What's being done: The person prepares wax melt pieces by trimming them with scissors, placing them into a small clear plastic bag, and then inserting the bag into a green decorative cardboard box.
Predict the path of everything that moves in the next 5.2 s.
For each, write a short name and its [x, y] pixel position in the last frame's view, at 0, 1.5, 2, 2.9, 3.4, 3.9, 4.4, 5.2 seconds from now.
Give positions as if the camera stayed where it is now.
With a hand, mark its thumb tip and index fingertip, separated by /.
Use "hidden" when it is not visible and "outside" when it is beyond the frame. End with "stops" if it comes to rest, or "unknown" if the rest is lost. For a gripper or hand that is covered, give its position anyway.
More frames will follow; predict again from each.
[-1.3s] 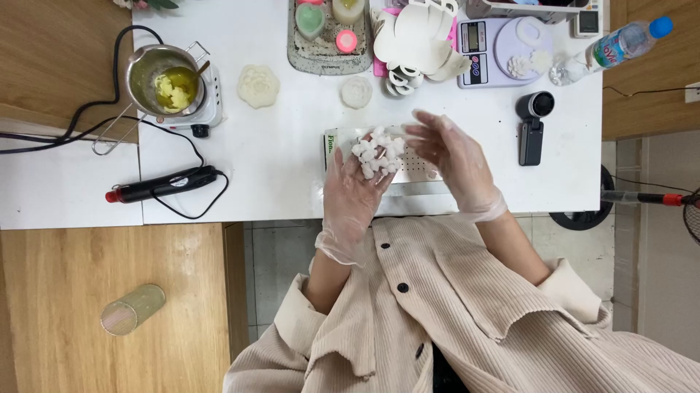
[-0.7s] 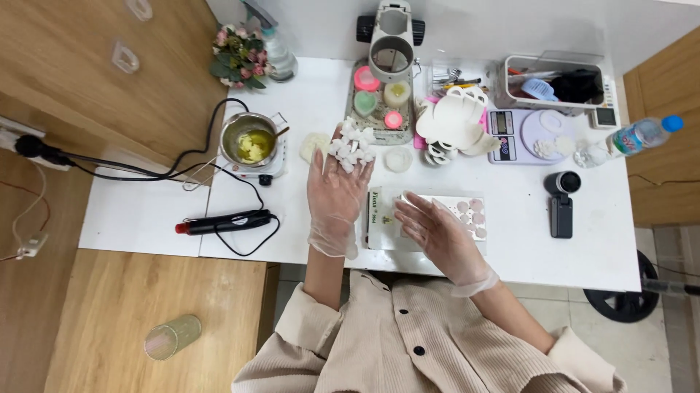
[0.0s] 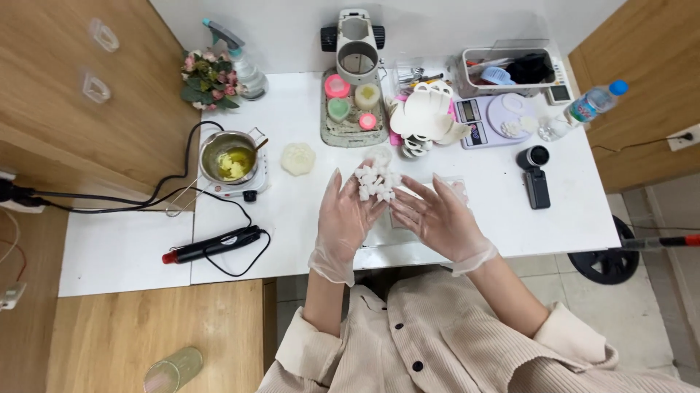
white snowflake-shaped wax piece: [376, 179] [457, 176] [463, 181] [437, 173] [438, 182] [448, 184] [451, 177] [464, 173]
left hand: [335, 172]/[371, 162] [388, 181]/[404, 176] [458, 173]/[449, 162] [425, 169]/[424, 161] [429, 176]/[432, 171] [440, 176]/[442, 175] [443, 176]/[441, 166] [464, 178]/[455, 162]
right hand: [437, 178]/[400, 179] [479, 172]/[459, 169] [488, 170]/[463, 165] [450, 175]/[449, 150] [455, 172]/[456, 160] [468, 172]/[471, 162] [471, 167]/[476, 157] [473, 185]/[472, 158]

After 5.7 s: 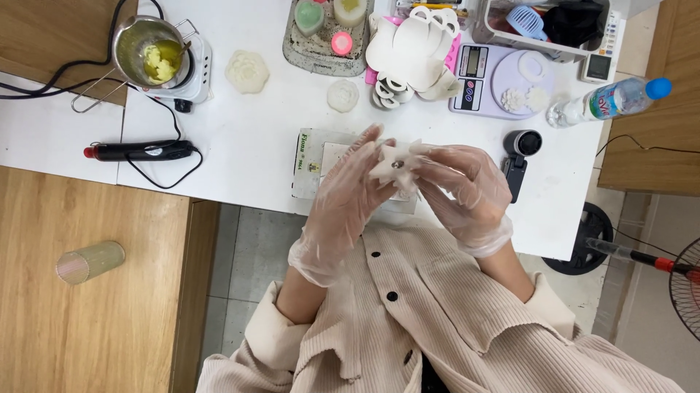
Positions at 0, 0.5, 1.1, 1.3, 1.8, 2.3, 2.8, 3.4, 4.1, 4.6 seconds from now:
white snowflake-shaped wax piece: [397, 166] [409, 158] [406, 153] [406, 148] [407, 147] [402, 149] stops
wick with metal tab: [398, 164] [414, 168] [426, 161] [430, 159] [440, 152] [429, 156] [418, 161] hidden hidden hidden
left hand: [361, 150]/[380, 126] [390, 161]/[390, 122] [392, 156]/[391, 127] [389, 157]/[387, 126] [392, 163]/[381, 126] [383, 162]/[380, 129] [380, 160]/[378, 127] [388, 164]/[378, 132] [383, 159]/[380, 136] [385, 155]/[388, 136]
right hand: [414, 177]/[423, 161] [452, 164]/[453, 149] [432, 158]/[442, 147] [437, 154]/[446, 145] [444, 155]/[455, 154] [425, 160]/[442, 146] [427, 162]/[444, 150] [422, 162]/[436, 148] [420, 177]/[420, 156] [419, 171]/[432, 150]

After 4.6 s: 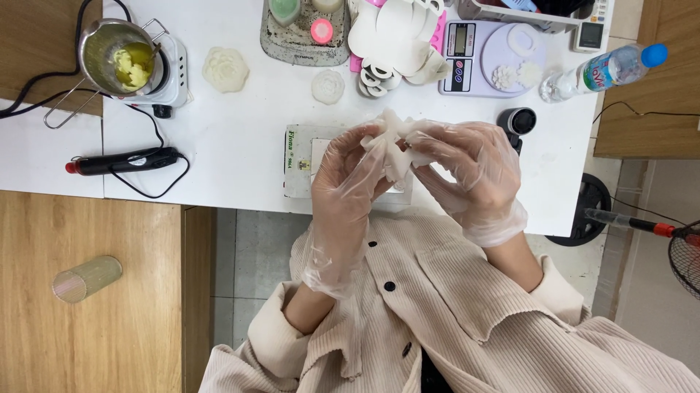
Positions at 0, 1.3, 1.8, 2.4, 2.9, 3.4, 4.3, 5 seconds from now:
white snowflake-shaped wax piece: [394, 145] [392, 153] [386, 145] [375, 148] [371, 156] [354, 165] [336, 169] [358, 160]
wick with metal tab: hidden hidden hidden hidden hidden [371, 158] [361, 169] [372, 153]
left hand: [375, 148]/[377, 128] [396, 170]/[383, 118] [383, 161]/[375, 116] [364, 156]/[361, 124] [348, 148]/[366, 133] [331, 150]/[354, 150] [351, 179]/[323, 148] [356, 157]/[343, 140]
right hand: [412, 161]/[424, 140] [426, 132]/[403, 137] [416, 149]/[395, 155] [408, 159]/[403, 149] [402, 168]/[402, 152] [388, 171]/[384, 155] [408, 168]/[398, 149] [564, 27]/[560, 20]

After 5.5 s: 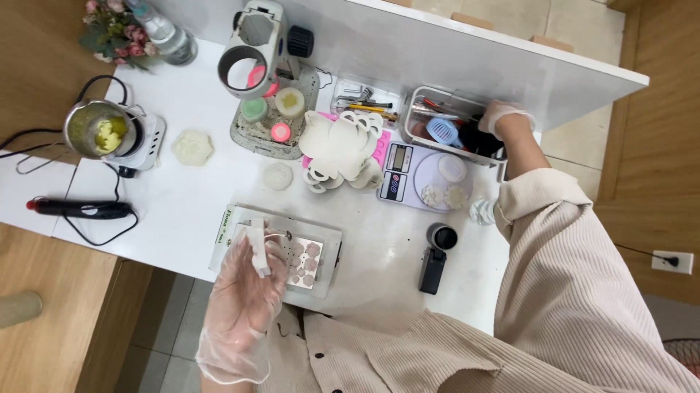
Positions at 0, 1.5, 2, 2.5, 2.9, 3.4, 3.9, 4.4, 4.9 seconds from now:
white snowflake-shaped wax piece: [258, 247] [262, 229] [269, 237] stops
left hand: [242, 241]/[262, 227] [245, 214]/[264, 196] [252, 222]/[277, 212] [260, 224]/[277, 214] [258, 222]/[276, 218] [261, 223]/[275, 216] [257, 223]/[276, 219] stops
right hand: [487, 124]/[492, 118] [285, 298]/[277, 321] [274, 298]/[268, 324] [280, 292]/[276, 321] [281, 292]/[278, 319] [282, 293]/[283, 323] [283, 295]/[283, 321] [284, 293]/[281, 317] [285, 292]/[288, 319]

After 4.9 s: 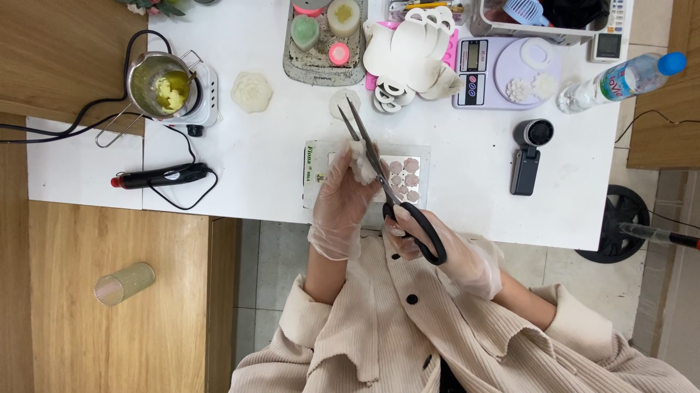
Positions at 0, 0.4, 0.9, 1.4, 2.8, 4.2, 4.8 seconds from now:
white snowflake-shaped wax piece: [362, 162] [361, 161] [359, 160] [357, 158] [362, 155] [400, 162] [394, 167]
black-handled scissors: [388, 190] [388, 191] [387, 190] [385, 189] [450, 173] [455, 166] [455, 166]
wick with metal tab: hidden hidden hidden hidden [395, 137] [465, 146] hidden
left hand: [340, 151]/[359, 144] [338, 152]/[353, 145] [335, 152]/[354, 143] [332, 151]/[347, 140] [344, 139]/[366, 126] [387, 153]/[402, 149] [386, 166]/[385, 150]
right hand: [400, 208]/[403, 236] [398, 206]/[406, 235] [398, 208]/[399, 237] [390, 214]/[401, 239] [454, 189]/[473, 189] [471, 157]/[463, 141] [460, 155]/[452, 143]

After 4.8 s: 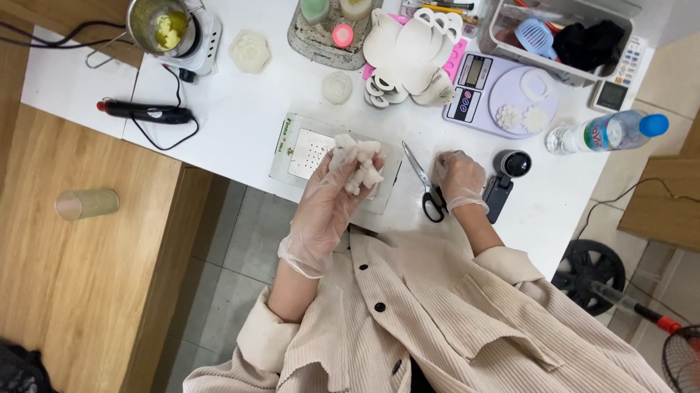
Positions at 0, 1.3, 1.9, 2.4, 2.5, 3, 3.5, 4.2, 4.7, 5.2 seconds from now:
white snowflake-shaped wax piece: [358, 163] [237, 144] [212, 120] [215, 108] [218, 103] [204, 95] [173, 86] [162, 79] [177, 73] [194, 66]
long gold spoon: [189, 19] [189, 19] [189, 19] [189, 19] [189, 19] [189, 19] [211, 31] [204, 20] [225, 25] outside
left hand: [347, 159]/[355, 143] [248, 135]/[257, 129] [213, 121]/[214, 111] [223, 137]/[210, 109] [225, 133]/[205, 104] [191, 109]/[188, 82] [156, 85]/[173, 73] [153, 75]/[165, 65] [165, 74]/[178, 63] [181, 67]/[194, 57]
right hand: [448, 174]/[443, 160] [242, 144]/[233, 132] [220, 98]/[233, 95] [221, 115]/[229, 117] [231, 111]/[234, 114] [227, 95]/[229, 96] [231, 39]/[261, 35] [241, 24]/[246, 29] [277, 27]/[271, 32] [209, 4]/[211, 11]

